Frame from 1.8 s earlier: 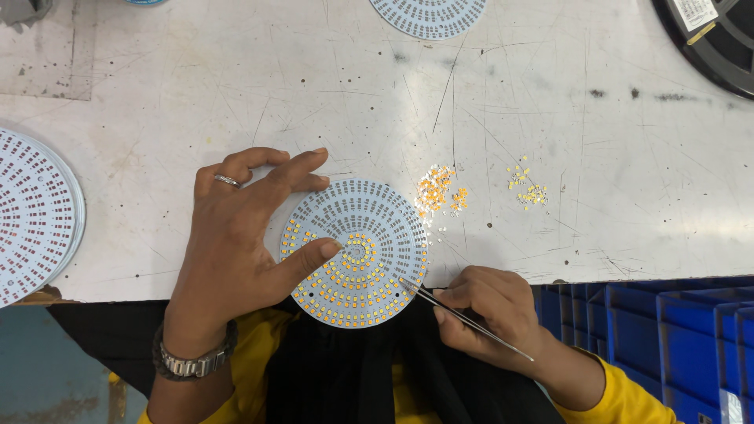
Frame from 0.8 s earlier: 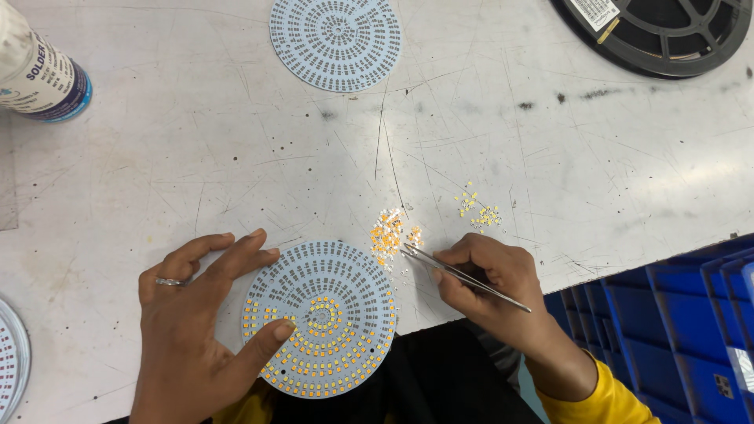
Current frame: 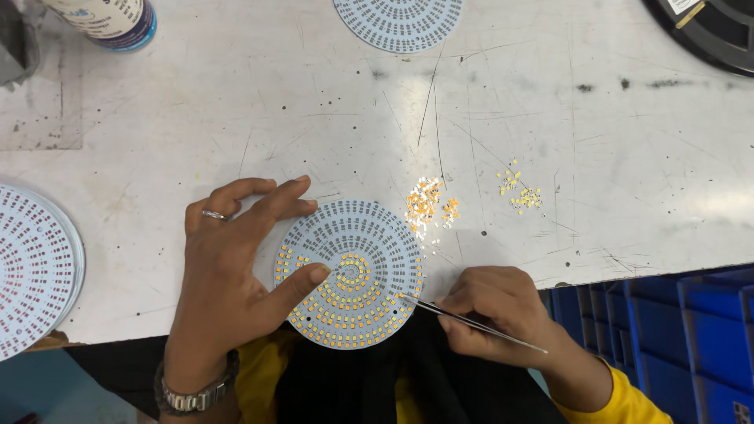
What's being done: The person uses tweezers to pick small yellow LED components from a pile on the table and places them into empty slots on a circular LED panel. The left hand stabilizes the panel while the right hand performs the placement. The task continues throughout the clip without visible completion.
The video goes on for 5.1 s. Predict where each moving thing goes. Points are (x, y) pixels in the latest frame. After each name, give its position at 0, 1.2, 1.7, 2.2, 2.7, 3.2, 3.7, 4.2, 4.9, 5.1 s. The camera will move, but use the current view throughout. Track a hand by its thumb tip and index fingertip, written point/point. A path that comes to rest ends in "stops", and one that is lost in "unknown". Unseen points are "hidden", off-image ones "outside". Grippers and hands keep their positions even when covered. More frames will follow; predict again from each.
metal tweezers: (474, 324) (492, 262) (472, 299) (498, 242) (510, 266) (500, 263) (500, 275) (474, 281) (498, 252) (495, 256)
right hand: (441, 317)/(452, 310) (462, 260)/(467, 250) (445, 308)/(449, 296) (470, 235)/(476, 222) (480, 261)/(487, 258) (469, 261)/(476, 252) (467, 276)/(474, 270) (455, 290)/(450, 279) (467, 253)/(476, 244) (465, 257)/(473, 248)

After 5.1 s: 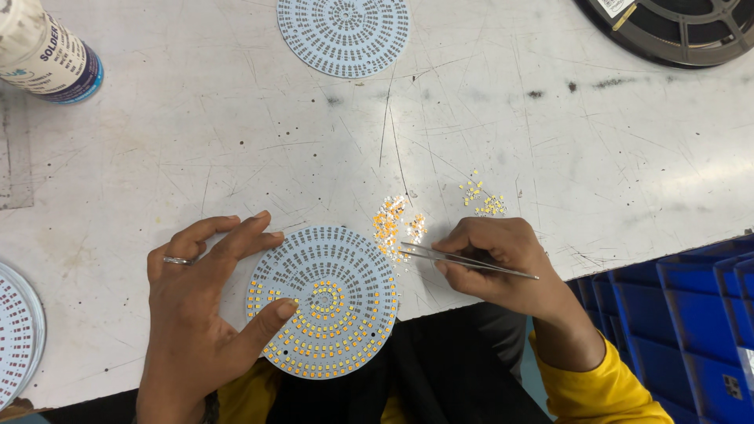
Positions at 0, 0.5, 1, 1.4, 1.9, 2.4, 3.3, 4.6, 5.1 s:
metal tweezers: (470, 261) (472, 255) (469, 259) (461, 278) (451, 274) (465, 254) (462, 236) (477, 255) (500, 290)
round LED panel partly filled with yellow LEDs: (322, 300) (322, 300) (322, 300) (324, 297) (325, 295) (327, 287) (328, 275) (317, 282) (305, 282)
left hand: (302, 299)/(263, 216) (302, 299)/(264, 216) (303, 299)/(264, 216) (307, 294)/(267, 214) (309, 292)/(271, 211) (307, 273)/(271, 194) (312, 259)/(274, 182) (275, 228)/(227, 183) (253, 243)/(208, 200)
right hand: (441, 266)/(448, 256) (443, 259)/(450, 249) (443, 262)/(449, 252) (441, 291)/(436, 280) (431, 286)/(425, 276) (437, 268)/(438, 257) (437, 248)/(438, 240) (526, 250)/(489, 256) (483, 292)/(487, 277)

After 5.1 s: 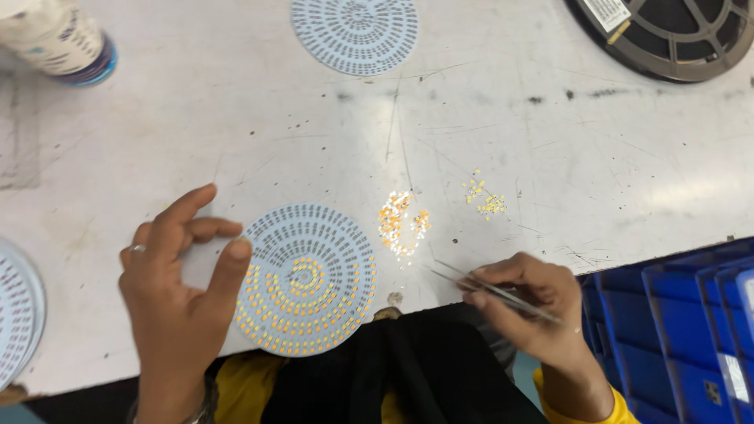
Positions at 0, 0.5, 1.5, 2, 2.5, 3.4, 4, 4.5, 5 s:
metal tweezers: (495, 292) (483, 290) (474, 284) (450, 269) (428, 320) (480, 281) (457, 287) (460, 285) (419, 301)
round LED panel partly filled with yellow LEDs: (304, 278) (303, 291) (308, 286) (315, 268) (321, 262) (315, 271) (308, 275) (310, 274) (316, 268)
left hand: (254, 238)/(211, 193) (262, 266)/(219, 210) (275, 271)/(231, 206) (291, 262)/(246, 186) (300, 247)/(255, 180) (286, 259)/(244, 194) (278, 266)/(232, 200) (282, 264)/(235, 197) (294, 258)/(247, 191)
right hand: (478, 294)/(482, 279) (454, 283)/(463, 280) (447, 282)/(451, 268) (426, 277)/(425, 269) (398, 309)/(406, 297) (454, 272)/(458, 263) (429, 283)/(436, 265) (433, 281)/(436, 265) (390, 303)/(395, 290)

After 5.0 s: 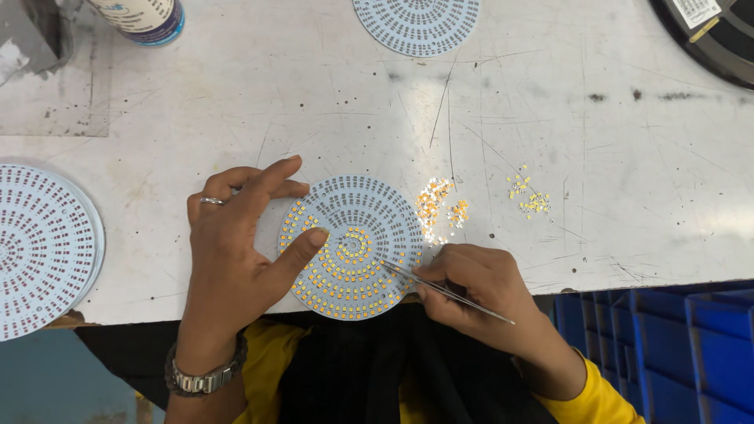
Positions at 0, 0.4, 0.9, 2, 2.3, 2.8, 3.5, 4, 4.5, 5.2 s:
metal tweezers: (449, 293) (480, 300) (504, 281) (503, 281) (458, 284) (462, 282) (495, 279) (500, 275) (455, 266) (506, 255)
right hand: (419, 290)/(425, 279) (441, 290)/(443, 275) (473, 275)/(482, 264) (477, 271)/(482, 260) (431, 283)/(435, 272) (436, 282)/(439, 271) (468, 276)/(476, 265) (470, 271)/(476, 257) (436, 270)/(432, 257) (473, 254)/(471, 244)

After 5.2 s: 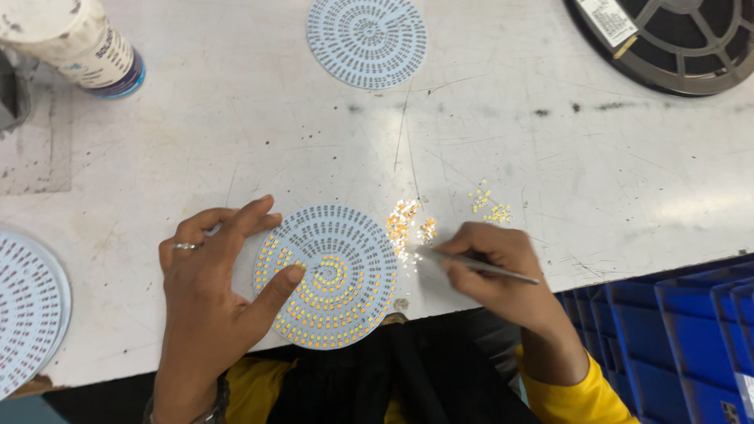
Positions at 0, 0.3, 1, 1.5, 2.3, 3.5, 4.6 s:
metal tweezers: (477, 264) (491, 258) (473, 258) (432, 271) (443, 250) (540, 252) (503, 297)
round LED panel partly filled with yellow LEDs: (325, 276) (321, 278) (319, 281) (328, 273) (336, 272) (318, 288) (319, 293)
left hand: (304, 266)/(265, 202) (297, 270)/(259, 205) (294, 275)/(254, 208) (311, 270)/(274, 198) (326, 266)/(287, 197) (284, 284)/(251, 216) (290, 298)/(251, 224)
right hand: (447, 266)/(444, 257) (466, 257)/(465, 247) (449, 257)/(451, 243) (414, 280)/(409, 270) (426, 267)/(413, 254) (514, 240)/(514, 235) (478, 290)/(484, 279)

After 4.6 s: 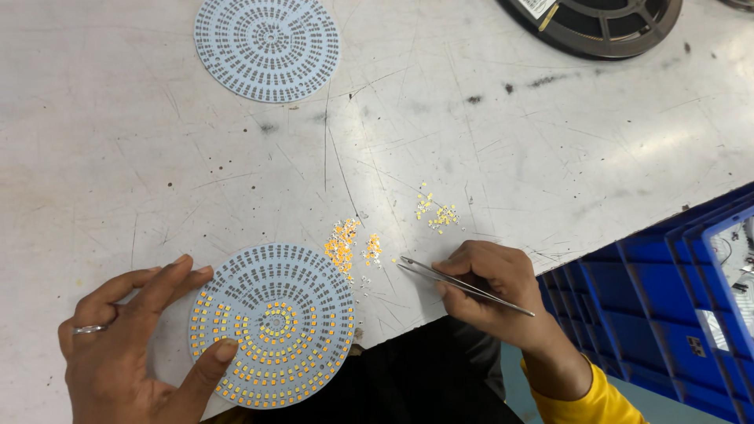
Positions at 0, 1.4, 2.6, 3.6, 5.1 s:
metal tweezers: (467, 287) (462, 284) (412, 356) (472, 292) (430, 358)
round LED panel partly filled with yellow LEDs: (272, 324) (273, 321) (283, 304) (267, 320) (278, 308)
left hand: (239, 337)/(181, 265) (236, 329)/(179, 259) (267, 307)/(210, 227) (228, 335)/(169, 262) (256, 312)/(194, 237)
right hand: (441, 286)/(445, 273) (435, 287)/(436, 269) (382, 343)/(388, 330) (446, 282)/(455, 271) (400, 345)/(410, 337)

